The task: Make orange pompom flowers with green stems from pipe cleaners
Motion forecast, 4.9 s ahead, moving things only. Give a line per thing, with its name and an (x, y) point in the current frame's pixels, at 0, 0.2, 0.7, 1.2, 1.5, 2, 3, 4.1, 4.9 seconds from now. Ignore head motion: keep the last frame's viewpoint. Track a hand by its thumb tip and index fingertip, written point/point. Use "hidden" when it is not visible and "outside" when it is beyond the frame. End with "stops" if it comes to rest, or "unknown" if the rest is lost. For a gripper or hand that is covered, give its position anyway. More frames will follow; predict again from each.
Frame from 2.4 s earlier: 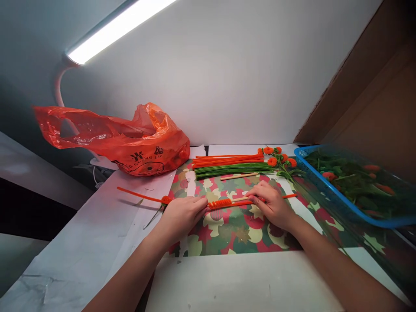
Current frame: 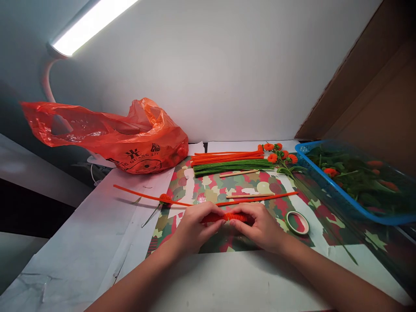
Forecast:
coiled orange pipe cleaner: (226, 218) (228, 218) (227, 220) (225, 220) (227, 222) (228, 224) (204, 194) (206, 195) (200, 190)
left hand: (222, 220)/(224, 220) (222, 220)/(225, 219) (226, 222)/(227, 220) (229, 224)/(227, 221) (229, 224)/(229, 223) (228, 226)/(231, 224) (203, 193)/(205, 190) (203, 193)/(201, 195) (200, 189)/(196, 188)
right hand: (231, 221)/(227, 222) (232, 212)/(232, 227) (231, 219)/(226, 220) (231, 222)/(226, 222) (231, 222)/(224, 222) (230, 225)/(227, 227) (239, 176)/(238, 175) (227, 159)/(226, 161) (253, 175)/(254, 183)

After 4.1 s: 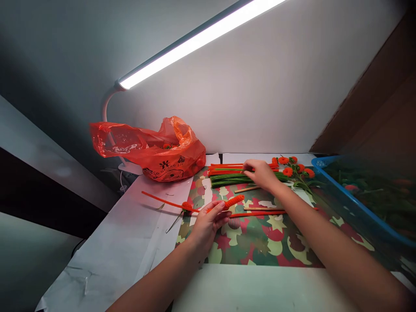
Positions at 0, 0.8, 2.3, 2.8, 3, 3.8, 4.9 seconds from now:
green pipe cleaner: hidden (282, 184) (277, 192) (272, 199) (277, 203) (262, 200) (251, 204)
left hand: (225, 202)/(222, 204) (222, 199)/(217, 198) (224, 201)/(217, 197) (227, 204)/(221, 201) (231, 206)/(224, 204) (224, 203)/(219, 198) (223, 200)/(222, 198)
right hand: (245, 171)/(244, 172) (273, 188)/(273, 195) (269, 192)/(273, 201) (263, 198)/(266, 206) (258, 201)/(262, 211) (261, 201)/(257, 204) (257, 205)/(253, 209)

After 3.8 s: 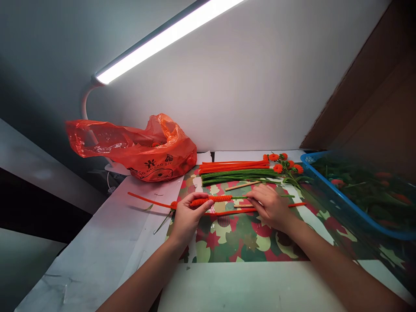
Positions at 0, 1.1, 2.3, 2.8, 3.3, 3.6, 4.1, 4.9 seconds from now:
coiled orange pipe cleaner: (212, 200) (223, 201) (211, 189) (221, 195) (221, 197) (222, 195) (231, 212) (231, 221)
green pipe cleaner: (250, 198) (240, 202) (214, 188) (224, 193) (225, 196) (223, 195) (231, 212) (237, 212)
left hand: (212, 202)/(207, 197) (211, 199)/(211, 196) (199, 191)/(197, 190) (207, 196)/(207, 195) (209, 198)/(208, 197) (205, 194)/(206, 193) (215, 200)/(215, 209) (228, 217)/(224, 211)
right hand: (250, 198)/(246, 202) (246, 203)/(242, 206) (261, 189)/(262, 193) (257, 186)/(255, 189) (254, 189)/(251, 193) (254, 190)/(252, 191) (252, 191)/(246, 190) (242, 204)/(239, 210)

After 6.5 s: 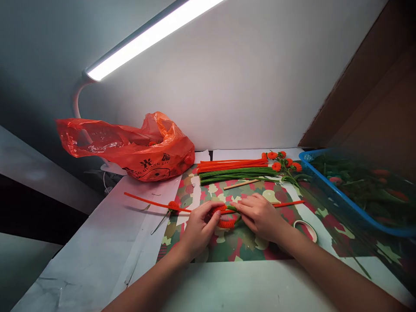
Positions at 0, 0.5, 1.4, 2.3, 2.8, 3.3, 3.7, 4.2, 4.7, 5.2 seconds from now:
coiled orange pipe cleaner: (226, 219) (227, 222) (225, 219) (224, 213) (224, 212) (225, 214) (224, 206) (224, 207) stops
green pipe cleaner: (236, 217) (238, 219) (237, 218) (235, 211) (235, 210) (236, 213) (237, 208) (236, 209) (236, 211) (235, 213)
left hand: (221, 211)/(226, 207) (224, 215)/(232, 210) (221, 212)/(227, 210) (221, 210)/(225, 205) (220, 209)/(222, 204) (222, 212)/(226, 209) (222, 208)/(219, 199) (220, 207)/(220, 200) (220, 208)/(223, 202) (218, 208)/(224, 202)
right hand: (240, 211)/(229, 206) (240, 213)/(229, 209) (239, 209)/(234, 215) (235, 210)/(233, 202) (237, 206)/(234, 201) (238, 206)/(231, 206) (239, 201)/(237, 198) (239, 201)/(237, 200) (239, 203)/(236, 200) (237, 205)/(234, 199)

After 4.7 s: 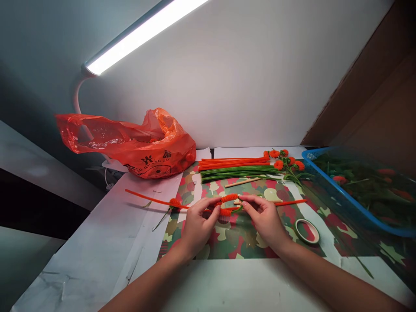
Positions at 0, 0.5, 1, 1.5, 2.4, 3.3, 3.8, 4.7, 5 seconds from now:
coiled orange pipe cleaner: (225, 206) (224, 207) (225, 209) (225, 209) (225, 206) (223, 207) (225, 206) (225, 195) (223, 194)
green pipe cleaner: (238, 209) (236, 211) (237, 212) (238, 210) (239, 208) (238, 205) (240, 203) (236, 192) (235, 192)
left hand: (221, 206)/(224, 199) (219, 206)/(225, 199) (222, 207)/(226, 200) (222, 207)/(227, 203) (220, 203)/(220, 206) (217, 205)/(218, 212) (215, 206)/(215, 214) (203, 200)/(201, 208) (199, 198)/(198, 206)
right hand: (241, 201)/(238, 198) (238, 203)/(236, 197) (238, 204)/(235, 200) (243, 199)/(237, 198) (241, 199)/(240, 196) (241, 200)/(238, 203) (249, 191)/(243, 194) (259, 183)/(258, 186) (258, 181)/(259, 186)

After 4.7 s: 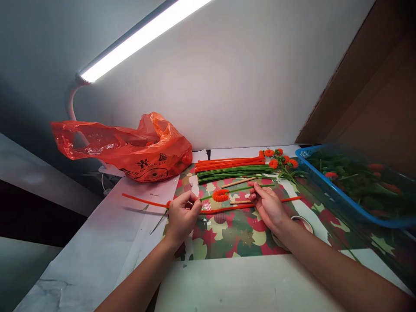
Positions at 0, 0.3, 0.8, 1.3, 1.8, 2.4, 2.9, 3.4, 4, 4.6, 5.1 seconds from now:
coiled orange pipe cleaner: (220, 195) (219, 194) (219, 192) (220, 190) (231, 204) (227, 210) (224, 203) (223, 202) (224, 209) (227, 224) (224, 221)
green pipe cleaner: (231, 192) (231, 192) (231, 188) (231, 186) (235, 203) (241, 199) (240, 201) (239, 200) (239, 202) (240, 206) (242, 208)
left hand: (199, 201)/(197, 209) (195, 200)/(194, 207) (190, 197)/(191, 204) (199, 201)/(197, 209) (207, 207)/(205, 215) (222, 209)/(222, 210) (218, 203)/(217, 205) (215, 202)/(215, 205) (220, 206)/(219, 206) (224, 218)/(218, 219) (225, 211)/(221, 219)
right hand: (253, 183)/(253, 185) (253, 181)/(254, 185) (255, 179)/(256, 185) (257, 175)/(255, 178) (237, 196)/(235, 199) (234, 200)/(234, 210) (232, 200)/(228, 204) (234, 199)/(231, 201) (233, 204)/(232, 205) (234, 218)/(233, 217) (228, 222)/(232, 217)

